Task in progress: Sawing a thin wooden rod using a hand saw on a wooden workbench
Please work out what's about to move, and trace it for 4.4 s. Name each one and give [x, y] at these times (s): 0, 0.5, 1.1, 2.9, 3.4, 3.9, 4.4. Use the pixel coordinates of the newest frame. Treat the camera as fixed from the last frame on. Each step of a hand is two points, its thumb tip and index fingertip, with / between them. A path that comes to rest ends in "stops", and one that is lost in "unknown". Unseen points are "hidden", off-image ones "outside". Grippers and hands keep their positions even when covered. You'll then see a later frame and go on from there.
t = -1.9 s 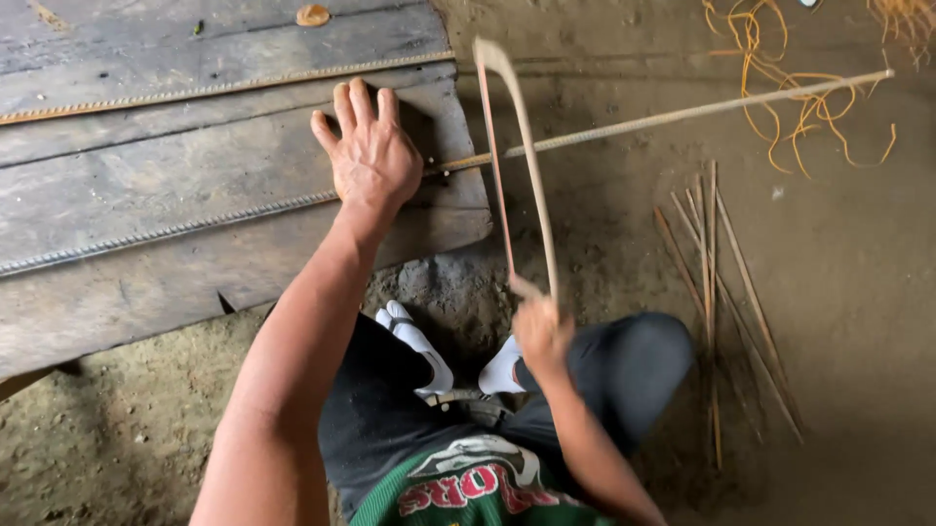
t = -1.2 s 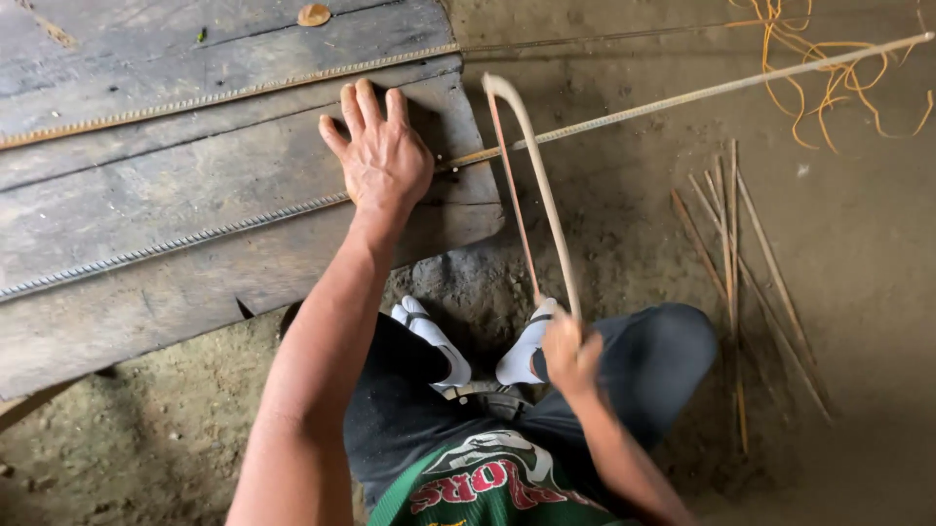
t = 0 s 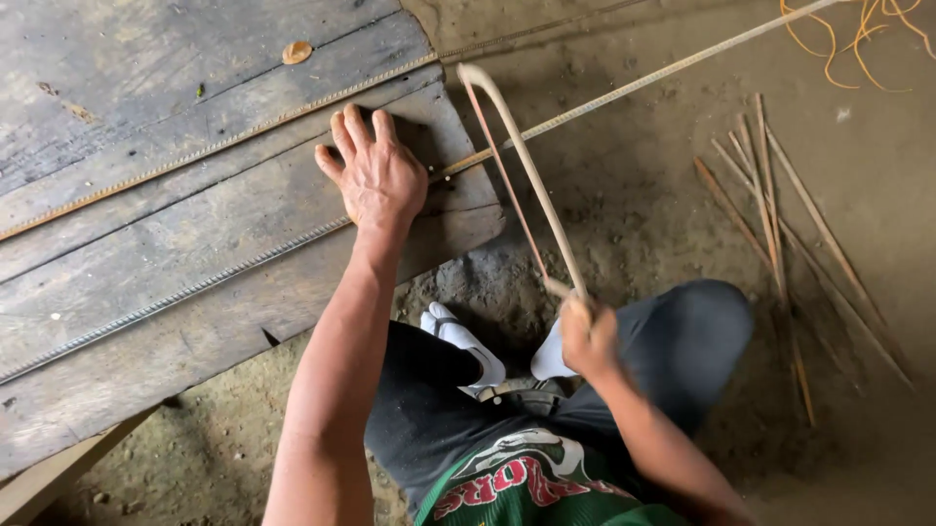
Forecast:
hacksaw with bent metal frame: [526, 190] [542, 247] [473, 95] [505, 141] [494, 83] [511, 112] [559, 227]
right hand: [566, 303]/[563, 331] [568, 349]/[572, 363] [528, 202]/[509, 224] [558, 266]/[532, 242] [553, 204]/[553, 202] [579, 244]/[554, 234] [607, 344]/[598, 340]

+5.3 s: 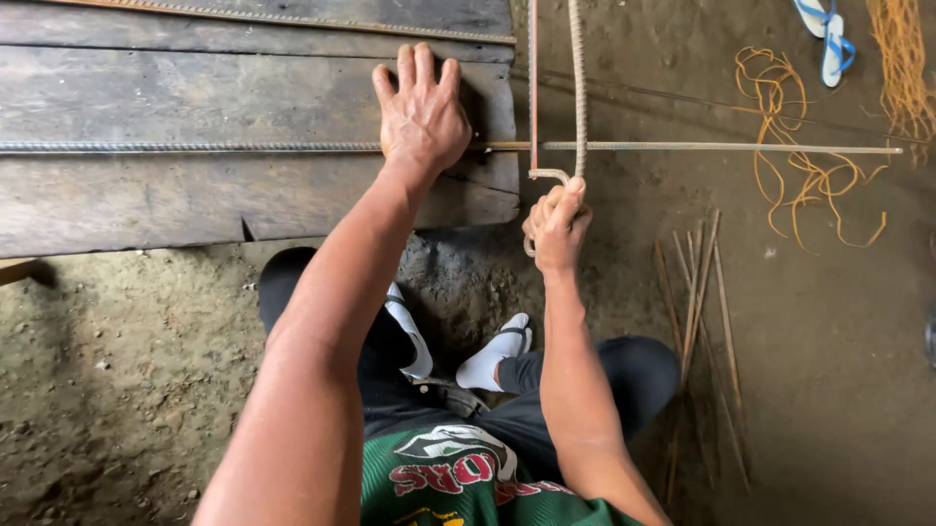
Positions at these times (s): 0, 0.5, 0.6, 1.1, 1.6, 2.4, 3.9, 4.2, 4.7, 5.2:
hacksaw with bent metal frame: [557, 70] [559, 184] [560, 80] [563, 228] [559, 201] [561, 217] [552, 64] [549, 223] [551, 105] [553, 46]
right hand: [575, 194]/[558, 217] [584, 306]/[550, 287] [583, 221]/[560, 235] [591, 352]/[572, 361] [582, 328]/[557, 314] [593, 348]/[575, 357] [561, 177]/[535, 182] [580, 352]/[568, 351] [568, 255]/[556, 274] [550, 176]/[530, 174]

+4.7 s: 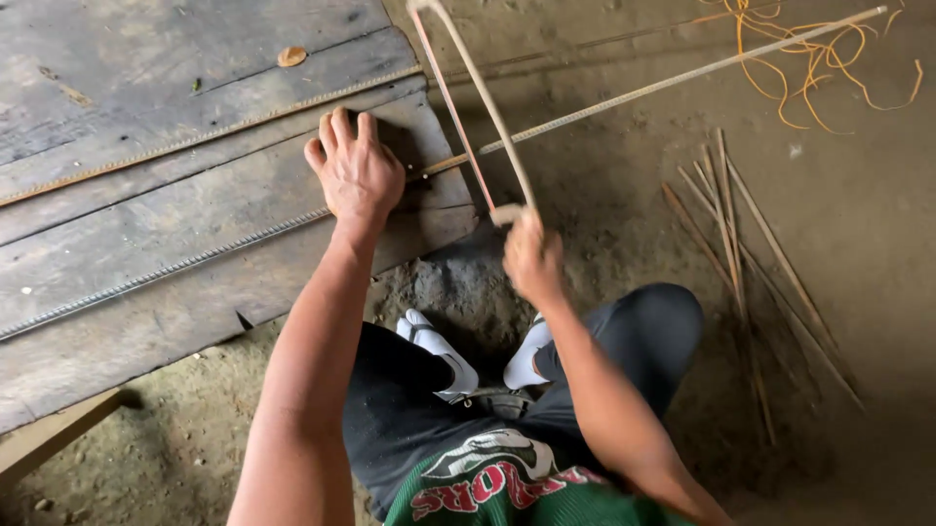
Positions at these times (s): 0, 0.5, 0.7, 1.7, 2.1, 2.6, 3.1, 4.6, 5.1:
hacksaw with bent metal frame: [475, 117] [456, 65] [472, 126] [451, 73] [451, 75] [447, 79] [457, 86] [492, 137] [521, 210]
right hand: [545, 248]/[541, 269] [501, 181]/[485, 185] [540, 240]/[519, 227] [525, 156]/[511, 202] [502, 164]/[473, 196] [486, 179]/[469, 190] [471, 184]/[466, 213] [567, 257]/[544, 233] [585, 320]/[581, 319]

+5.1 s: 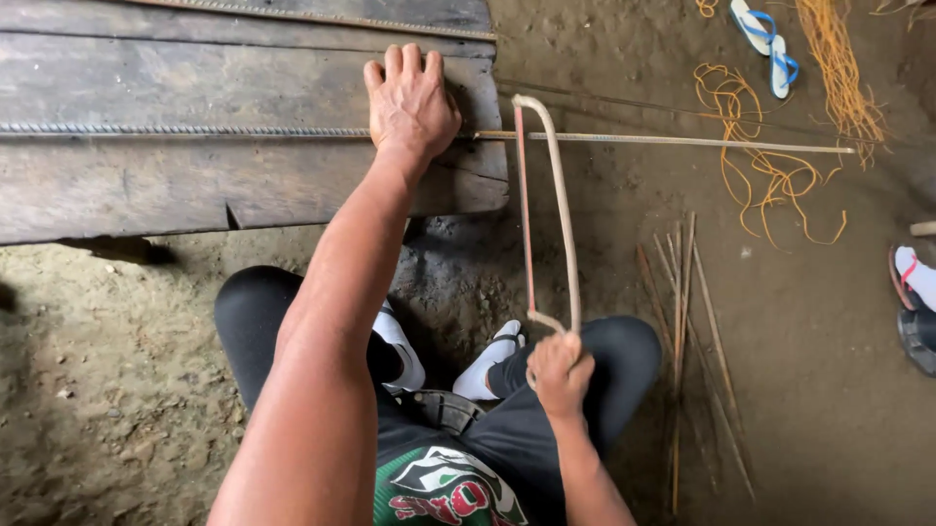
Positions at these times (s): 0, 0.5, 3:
hacksaw with bent metal frame: [546, 219] [534, 137] [541, 81]
right hand: [578, 341]/[573, 339] [567, 270]/[552, 243] [564, 214]/[554, 185]

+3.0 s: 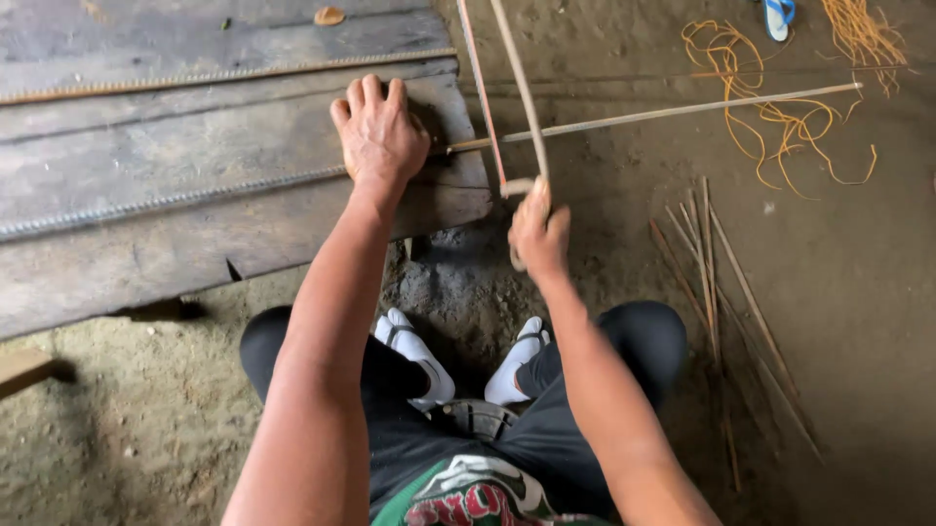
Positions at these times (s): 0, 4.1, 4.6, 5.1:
hacksaw with bent metal frame: [503, 88] [502, 152] [497, 144] [498, 138]
right hand: [551, 211]/[536, 185] [520, 250]/[508, 260] [509, 247]/[500, 265] [522, 241]/[503, 246]

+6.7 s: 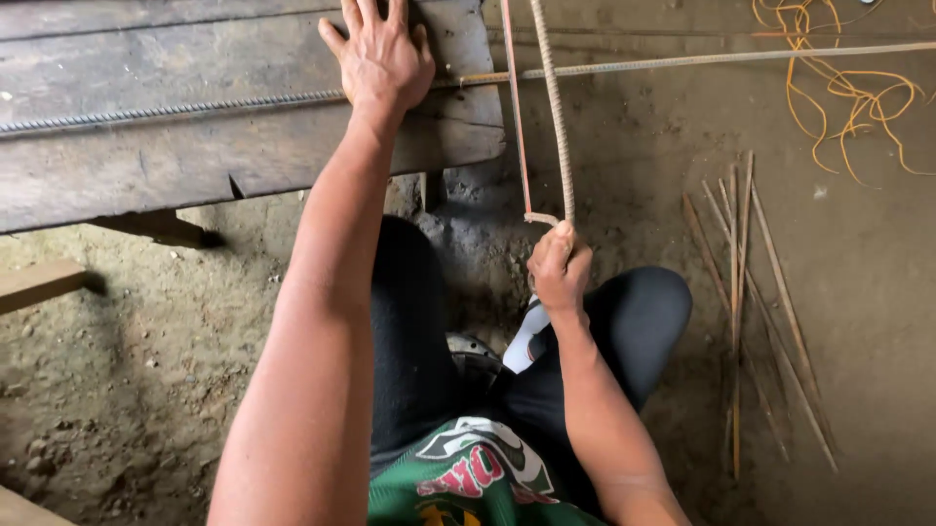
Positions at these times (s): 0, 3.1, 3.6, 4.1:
hacksaw with bent metal frame: [537, 110] [535, 37] [534, 2] [543, 75]
left hand: [417, 34]/[397, 0] [431, 41]/[409, 66] [429, 48]/[413, 72] [435, 46]/[418, 72]
right hand: [555, 235]/[557, 258] [580, 182]/[558, 198] [570, 151]/[546, 175] [569, 195]/[550, 219]

